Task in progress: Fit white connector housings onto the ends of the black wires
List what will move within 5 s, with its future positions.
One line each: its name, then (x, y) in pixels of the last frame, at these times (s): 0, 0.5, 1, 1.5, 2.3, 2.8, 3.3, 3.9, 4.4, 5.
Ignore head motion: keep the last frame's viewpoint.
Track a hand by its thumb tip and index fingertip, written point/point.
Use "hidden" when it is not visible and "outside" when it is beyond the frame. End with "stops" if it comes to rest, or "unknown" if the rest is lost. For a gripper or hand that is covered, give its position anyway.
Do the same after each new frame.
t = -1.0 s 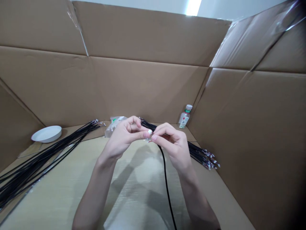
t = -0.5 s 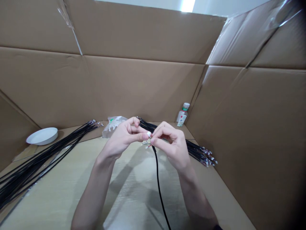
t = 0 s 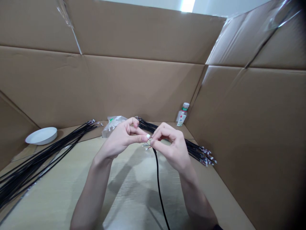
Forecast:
black cable: (159, 185) (163, 185) (158, 183) (152, 180) (147, 180) (150, 177) (162, 178) (150, 181) (148, 179) (152, 180)
white connector housing: (148, 136) (145, 134) (144, 131) (148, 126) (143, 126) (147, 119) (140, 128) (130, 140) (136, 134) (141, 128)
left hand: (151, 138)/(136, 128) (149, 137)/(132, 128) (147, 133)/(135, 122) (139, 133)/(140, 132) (136, 127)/(137, 131) (139, 128)/(140, 132) (138, 131)/(138, 134) (138, 130)/(134, 138) (139, 126)/(138, 135) (144, 128)/(143, 127)
right hand: (151, 140)/(152, 146) (148, 136)/(149, 143) (147, 134)/(146, 140) (149, 129)/(149, 135) (139, 139)/(149, 133) (144, 130)/(149, 127) (144, 132)/(137, 132) (139, 137)/(138, 142) (143, 132)/(140, 134) (148, 128)/(146, 133)

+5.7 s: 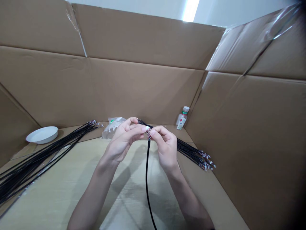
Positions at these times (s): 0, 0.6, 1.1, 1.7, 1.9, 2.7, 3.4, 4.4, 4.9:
black cable: (146, 181) (153, 182) (154, 183) (151, 180) (150, 178) (144, 208) outside outside (136, 224)
white connector housing: (147, 128) (155, 129) (152, 131) (152, 129) (153, 125) (145, 138) (143, 148) (128, 152) (135, 147)
left hand: (147, 127)/(139, 122) (156, 129)/(140, 126) (150, 133)/(150, 129) (148, 129)/(152, 127) (146, 128)/(154, 122) (130, 145)/(133, 148) (123, 161)/(125, 161) (120, 168)/(123, 169) unknown
right hand: (151, 130)/(149, 137) (158, 131)/(158, 140) (154, 132)/(154, 139) (153, 129)/(152, 135) (154, 127)/(152, 133) (147, 140)/(143, 146) (138, 165)/(145, 162) (127, 168)/(132, 159) (132, 162)/(138, 157)

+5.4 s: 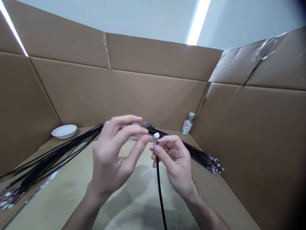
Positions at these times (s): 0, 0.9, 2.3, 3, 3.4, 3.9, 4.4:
black cable: (160, 190) (154, 195) (146, 191) (148, 192) (146, 192) (146, 193) (143, 195)
white connector housing: (157, 135) (150, 144) (153, 136) (151, 137) (151, 138) (151, 138) hidden
left hand: (146, 136)/(148, 134) (147, 143)/(148, 147) (151, 139)/(150, 144) (146, 136)/(148, 143) (149, 140)/(150, 143) (148, 138)/(148, 144) (149, 139)/(151, 143)
right hand: (155, 147)/(159, 143) (145, 152)/(151, 154) (154, 139)/(151, 143) (153, 138)/(150, 142) (152, 139)/(150, 143) (153, 140)/(151, 145) (147, 149)/(150, 146)

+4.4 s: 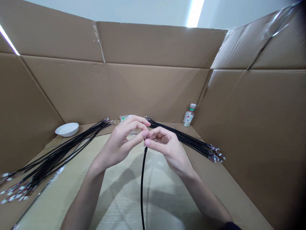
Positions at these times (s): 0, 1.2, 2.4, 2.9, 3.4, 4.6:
black cable: (142, 185) (141, 184) (142, 185) (143, 185) (149, 183) (153, 180)
left hand: (147, 132)/(148, 136) (146, 130)/(146, 132) (140, 123)/(143, 128) (147, 129)/(141, 125) (153, 129)/(146, 126) (155, 128)/(146, 128)
right hand: (144, 142)/(147, 139) (144, 139)/(146, 139) (144, 138)/(146, 142) (147, 137)/(146, 142) (152, 136)/(154, 141) (153, 134)/(156, 138)

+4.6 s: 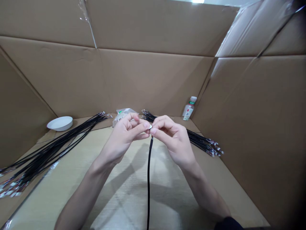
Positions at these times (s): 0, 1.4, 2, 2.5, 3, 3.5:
left hand: (152, 122)/(142, 123) (157, 125)/(144, 122) (157, 125)/(145, 121) (158, 126)/(144, 122) (155, 126)/(140, 121) (150, 120)/(134, 117)
right hand: (150, 129)/(153, 134) (155, 135)/(159, 139) (156, 132)/(160, 139) (155, 131)/(160, 139) (150, 131)/(156, 138) (154, 127)/(154, 132)

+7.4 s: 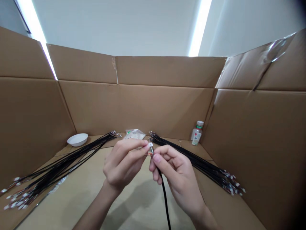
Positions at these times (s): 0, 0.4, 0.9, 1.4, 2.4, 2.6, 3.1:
black cable: (164, 192) (164, 188) (161, 185) (161, 187) (169, 199) (168, 198) (162, 192)
white connector housing: (150, 145) (152, 141) (152, 139) (147, 141) (145, 146) (145, 147) (148, 155)
left hand: (146, 147)/(148, 150) (139, 142)/(145, 140) (144, 150)/(146, 151) (139, 144)/(142, 140) (138, 149)/(144, 152) (142, 148)/(145, 149) (150, 153)/(149, 155)
right hand: (153, 154)/(152, 161) (154, 148)/(154, 155) (153, 146)/(152, 151) (149, 148)/(149, 152) (146, 153)/(142, 154) (148, 153)/(144, 155) (154, 153)/(155, 159)

